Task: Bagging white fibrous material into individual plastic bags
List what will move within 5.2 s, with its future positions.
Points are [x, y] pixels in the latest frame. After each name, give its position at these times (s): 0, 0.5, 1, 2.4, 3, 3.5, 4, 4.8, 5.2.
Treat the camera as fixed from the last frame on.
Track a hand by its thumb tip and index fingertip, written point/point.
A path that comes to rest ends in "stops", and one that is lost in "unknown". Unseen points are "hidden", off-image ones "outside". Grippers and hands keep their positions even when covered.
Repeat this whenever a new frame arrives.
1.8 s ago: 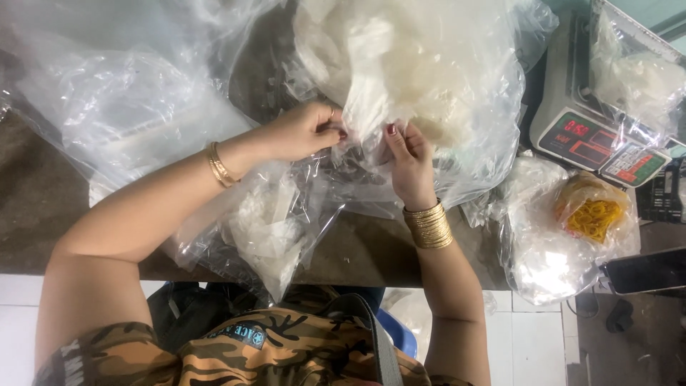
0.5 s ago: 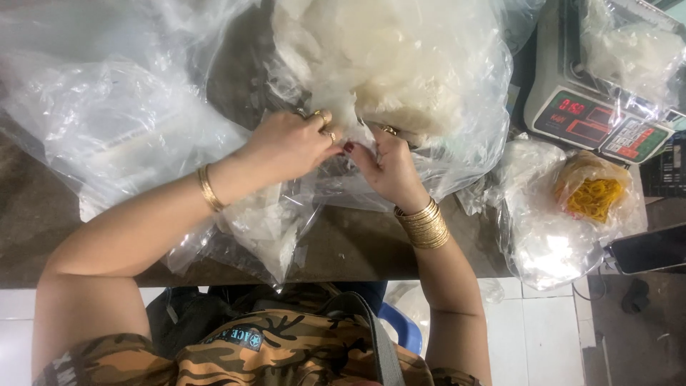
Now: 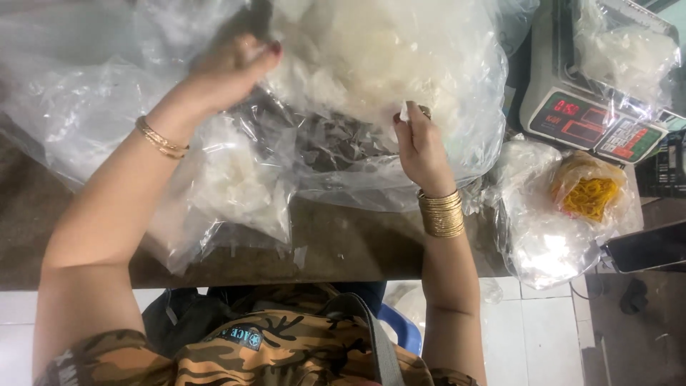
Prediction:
pile of white translucent sheets: [370, 59] [370, 59] [370, 59] [370, 59] [370, 59] [370, 59] [370, 59] [374, 19] [379, 22]
torn white translucent strip: [406, 112] [432, 108] [423, 123] [505, 135] hidden hidden hidden hidden hidden
clear plastic with white scraps: [236, 188] [339, 158] [339, 158] [339, 158] hidden hidden hidden hidden hidden
small white translucent piece: hidden hidden hidden hidden [303, 114] [375, 88] [385, 91] [334, 105] [334, 105]
left hand: [280, 48]/[263, 72] [255, 106]/[288, 99] [377, 101]/[375, 110] [396, 79]/[425, 40] [261, 139]/[261, 105] [311, 113]/[321, 102] [350, 111]/[352, 111] [375, 58]/outside outside
right hand: [401, 121]/[397, 120] [431, 102]/[424, 98] [423, 126]/[418, 95] [456, 147]/[452, 139] unknown

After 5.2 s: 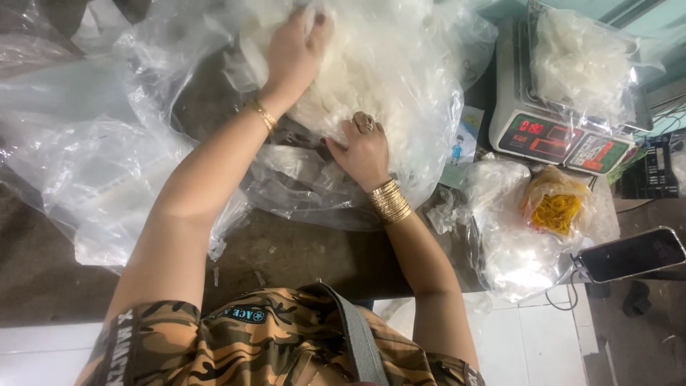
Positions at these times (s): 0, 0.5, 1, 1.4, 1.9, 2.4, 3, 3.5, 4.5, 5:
pile of white translucent sheets: [332, 80] [330, 75] [325, 91] [320, 86] [323, 91] [324, 94] [326, 104] [318, 106] [298, 106] [296, 104]
left hand: [321, 13]/[319, 0] [321, 38]/[332, 27] [349, 148]/[369, 128] [282, 58]/[283, 37] [300, 81]/[284, 56] [297, 110]/[280, 57] [285, 86]/[271, 94] [254, 114]/[248, 98] [241, 90]/[245, 88] [294, 129]/[280, 124]
right hand: [327, 136]/[343, 129] [327, 148]/[341, 138] [371, 107]/[381, 109] [314, 89]/[344, 65] [360, 99]/[390, 83] [369, 116]/[380, 95] [340, 163]/[357, 145] [331, 167]/[352, 137] [355, 141]/[363, 136] [315, 163]/[327, 151]

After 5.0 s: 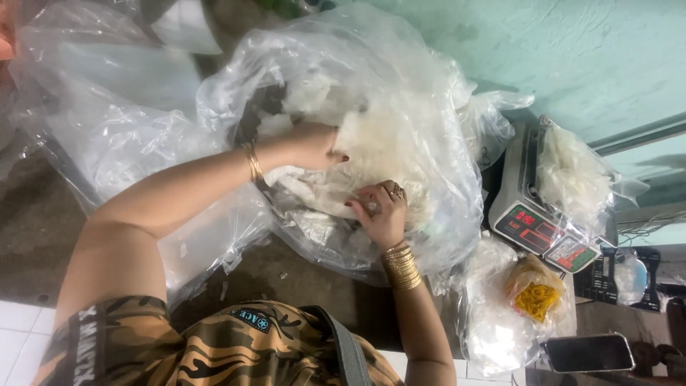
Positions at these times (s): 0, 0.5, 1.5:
large clear plastic bag: [348, 139] [363, 152] [369, 153]
pile of white translucent sheets: [359, 150] [372, 165] [388, 150]
left hand: [345, 169]/[328, 159] [326, 192]/[326, 183] [386, 132]/[391, 123]
right hand: [349, 202]/[362, 194] [358, 175]/[379, 179] [371, 227]/[376, 200]

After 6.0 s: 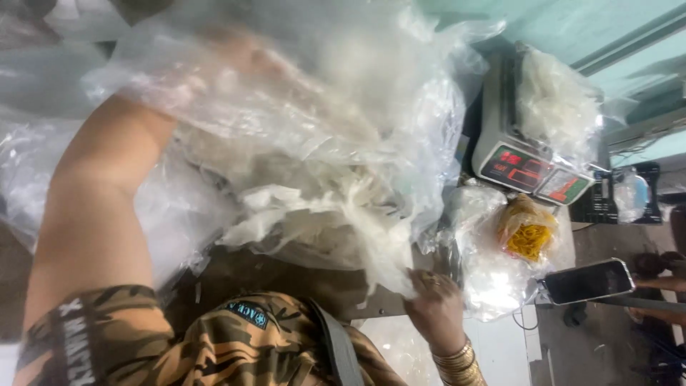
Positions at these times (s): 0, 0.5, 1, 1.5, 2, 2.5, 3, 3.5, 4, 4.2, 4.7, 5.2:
large clear plastic bag: hidden hidden [361, 125] [346, 135] [313, 150] stops
handful of white sheets: [348, 225] [421, 243] [349, 162] [349, 162] [349, 162] hidden hidden hidden hidden hidden hidden hidden
small white translucent piece: hidden hidden hidden hidden [317, 223] [325, 215] [347, 209] [336, 193] [340, 199] [345, 205] [330, 199] [333, 203]
right hand: [406, 285]/[401, 272] [455, 278]/[472, 319] [346, 154]/[341, 155] [376, 208]/[347, 212] [336, 252]/[347, 213] [342, 224]/[339, 216] [369, 193]/[359, 198] [343, 211]/[348, 196] [324, 211]/[343, 199] [330, 210]/[342, 196] [330, 213]/[329, 205] [317, 232]/[332, 202]

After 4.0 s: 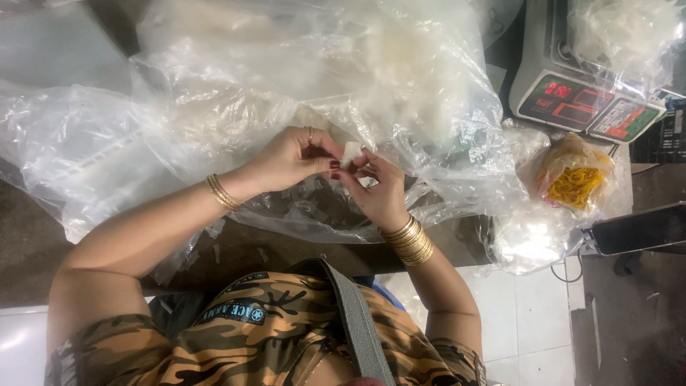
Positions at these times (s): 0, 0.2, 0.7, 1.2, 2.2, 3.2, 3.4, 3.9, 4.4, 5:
small white translucent piece: [352, 157] [358, 163] [341, 157] [345, 161] [341, 166] [346, 160] [340, 165] [340, 169] [333, 159] [321, 164]
left hand: [337, 163]/[341, 157] [334, 166]/[344, 160] [336, 169]/[329, 168] [337, 165]/[331, 162] [327, 162]/[331, 157] [333, 153]/[324, 143] [332, 169]/[330, 169] [325, 150]/[320, 167] [326, 153]/[311, 185] [321, 176]/[320, 172]
right hand: [336, 170]/[356, 156] [343, 169]/[355, 153] [343, 173]/[342, 164] [330, 194]/[346, 160] [349, 173]/[341, 169] [362, 162]/[357, 178] [348, 171]/[344, 170] [359, 172]/[354, 168] [342, 189]/[341, 174] [343, 181]/[341, 180]

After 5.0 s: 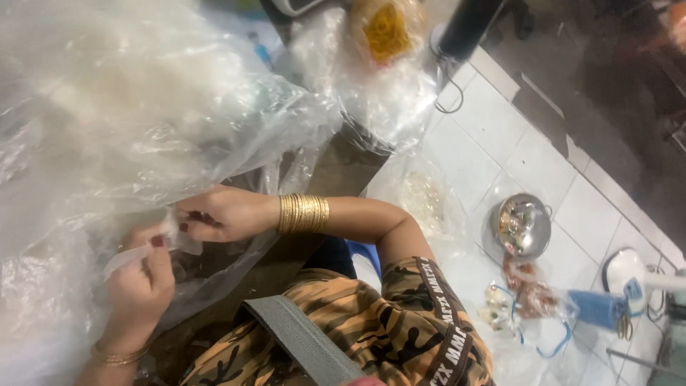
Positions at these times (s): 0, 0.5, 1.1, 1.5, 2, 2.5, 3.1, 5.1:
large clear plastic bag: [134, 134] [134, 134] [134, 134] [134, 134] [134, 134] [134, 134] [134, 134] [102, 141]
small white translucent piece: [155, 238] [114, 222] [166, 203] [141, 235] [111, 197] [192, 218] hidden hidden
left hand: [166, 246]/[173, 237] [99, 221]/[143, 252] [170, 231]/[177, 254] [103, 228]/[132, 247] [84, 227]/[129, 215] [177, 241]/[152, 212] [171, 242]/[172, 230] [111, 250]/[100, 249]
right hand: [188, 232]/[189, 231] [213, 183]/[208, 182] [193, 204]/[182, 203] [265, 137]/[261, 136] [230, 166]/[226, 158] [219, 193]/[208, 187] [322, 80]/[303, 89] [137, 247]/[122, 242]

